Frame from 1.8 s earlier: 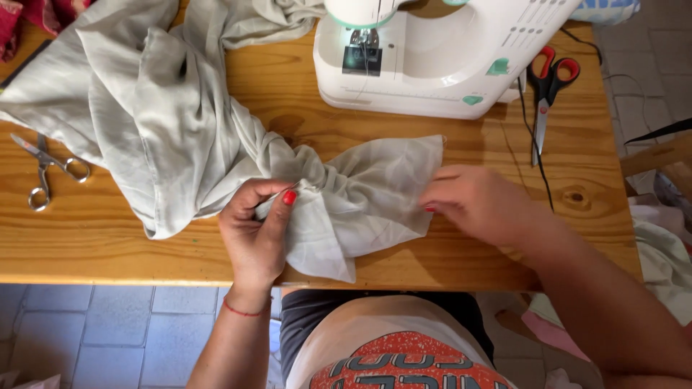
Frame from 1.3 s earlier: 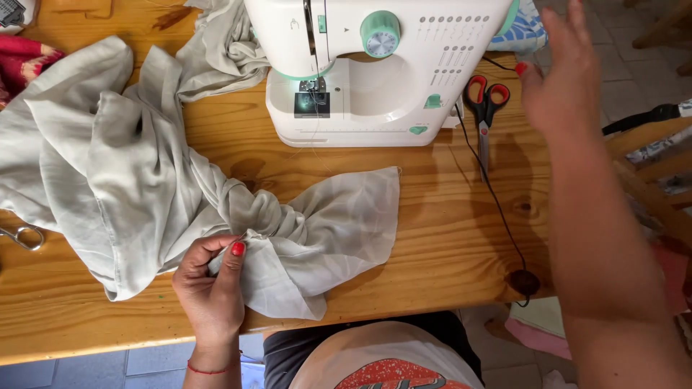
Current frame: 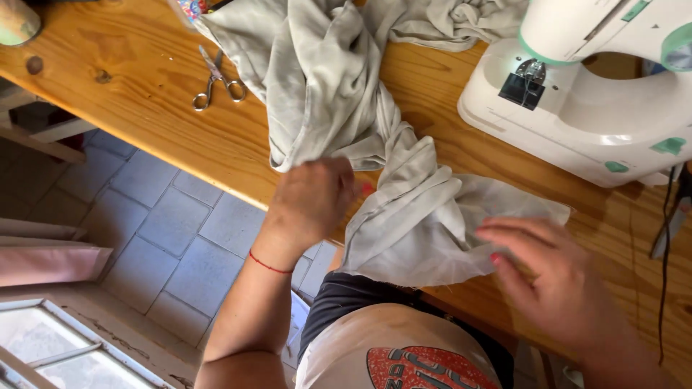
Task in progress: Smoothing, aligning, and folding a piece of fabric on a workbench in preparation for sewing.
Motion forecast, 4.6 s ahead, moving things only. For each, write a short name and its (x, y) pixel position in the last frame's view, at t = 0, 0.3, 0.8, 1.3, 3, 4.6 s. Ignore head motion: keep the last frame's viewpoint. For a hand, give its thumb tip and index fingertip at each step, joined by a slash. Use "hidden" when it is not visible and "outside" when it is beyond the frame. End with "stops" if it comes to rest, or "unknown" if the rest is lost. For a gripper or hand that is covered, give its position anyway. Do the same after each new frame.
pale grey-green leaf-patterned fabric: (362, 135) (366, 135) (387, 117) (393, 108) (368, 142) (424, 80)
left hand: (367, 187)/(344, 193) (425, 230)/(391, 232) (508, 211)/(544, 190) (553, 227)/(557, 211) (442, 221)/(438, 208) (345, 33)/outside
right hand: (496, 256)/(478, 233) (440, 302)/(450, 272) (537, 236)/(535, 213) (566, 229)/(572, 247) (628, 230)/(624, 199) unknown

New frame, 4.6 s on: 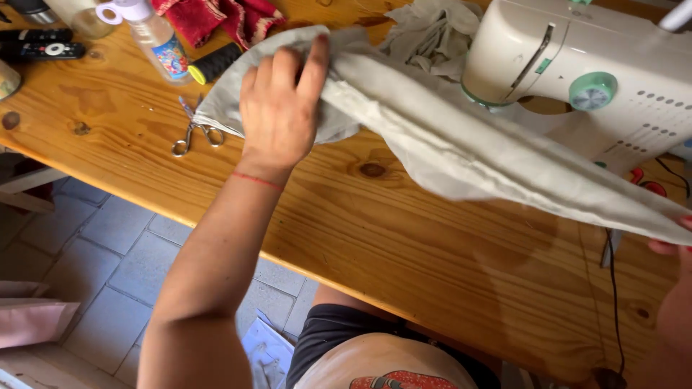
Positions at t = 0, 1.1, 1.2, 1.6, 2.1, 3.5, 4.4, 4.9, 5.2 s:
pale grey-green leaf-patterned fabric: (389, 119) (367, 139) (380, 130) (390, 145) (387, 189) (368, 213) (388, 181) (350, 137) (355, 166)
left hand: (317, 83)/(325, 47) (300, 79)/(302, 77) (269, 36)/(262, 28) outside (257, 30)/(253, 35) (403, 136)/(395, 126) (240, 55)/(229, 41) unknown

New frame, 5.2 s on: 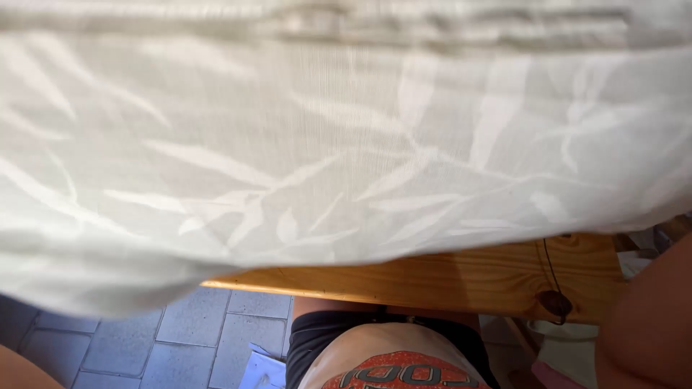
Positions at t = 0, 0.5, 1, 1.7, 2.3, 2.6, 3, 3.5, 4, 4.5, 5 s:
pale grey-green leaf-patterned fabric: (284, 174) (305, 215) (294, 219) (292, 226) (308, 226) (299, 223) (289, 227) (283, 214) (283, 222) (285, 216) (279, 219)

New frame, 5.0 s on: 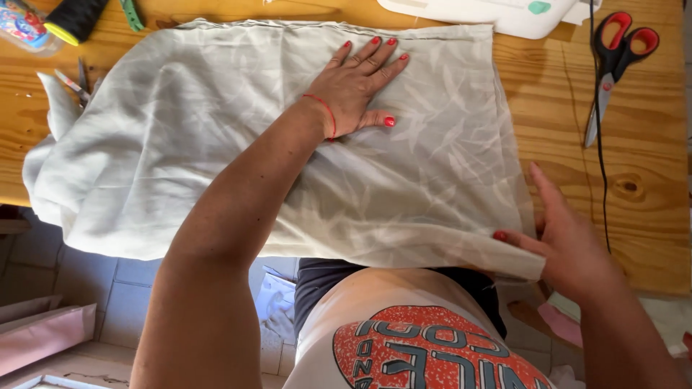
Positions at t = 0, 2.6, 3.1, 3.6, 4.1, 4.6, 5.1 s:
pale grey-green leaf-patterned fabric: (276, 146) hidden hidden hidden (285, 115) (285, 108) (302, 120)

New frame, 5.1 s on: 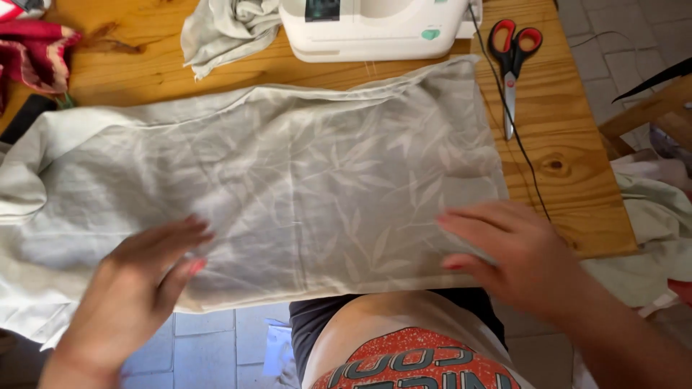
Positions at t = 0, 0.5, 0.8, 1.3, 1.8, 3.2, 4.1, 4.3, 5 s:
left hand: (210, 269)/(218, 236) (168, 122)/(155, 104) (159, 136)/(133, 100) (174, 126)/(157, 88) (344, 182)/(349, 115) unknown
right hand: (442, 271)/(434, 227) (441, 168)/(462, 125) (381, 189)/(382, 133) (418, 92)/(414, 96) (415, 70)/(427, 67) (490, 215)/(470, 187) (393, 240)/(381, 193) stops

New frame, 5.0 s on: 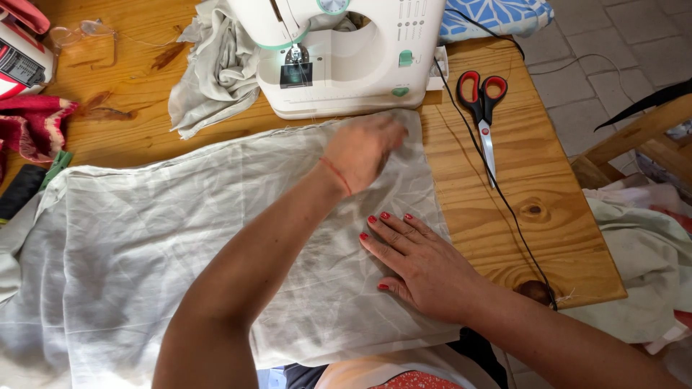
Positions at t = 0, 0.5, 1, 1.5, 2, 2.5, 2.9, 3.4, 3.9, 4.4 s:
pale grey-green leaf-patterned fabric: (227, 254) (217, 259) (210, 260) (214, 260) (216, 265) (211, 272) (215, 268) (223, 256) (229, 258) (234, 259)
left hand: (387, 143)/(402, 129) (372, 190)/(378, 135) (282, 173)/(249, 121) (241, 191)/(207, 150) (180, 198)/(150, 172) (180, 192)/(143, 163) (159, 190)/(109, 167) (281, 315)/(251, 245) (413, 385)/(429, 325) (377, 284)/(375, 216)
right hand: (376, 284)/(363, 240) (380, 281)/(362, 238) (384, 277)/(364, 236) (386, 280)/(381, 220) (393, 212)/(401, 162) (281, 223)/(278, 163) (369, 193)/(398, 136) (419, 284)/(436, 211) (471, 298)/(469, 248) (467, 302)/(446, 281)

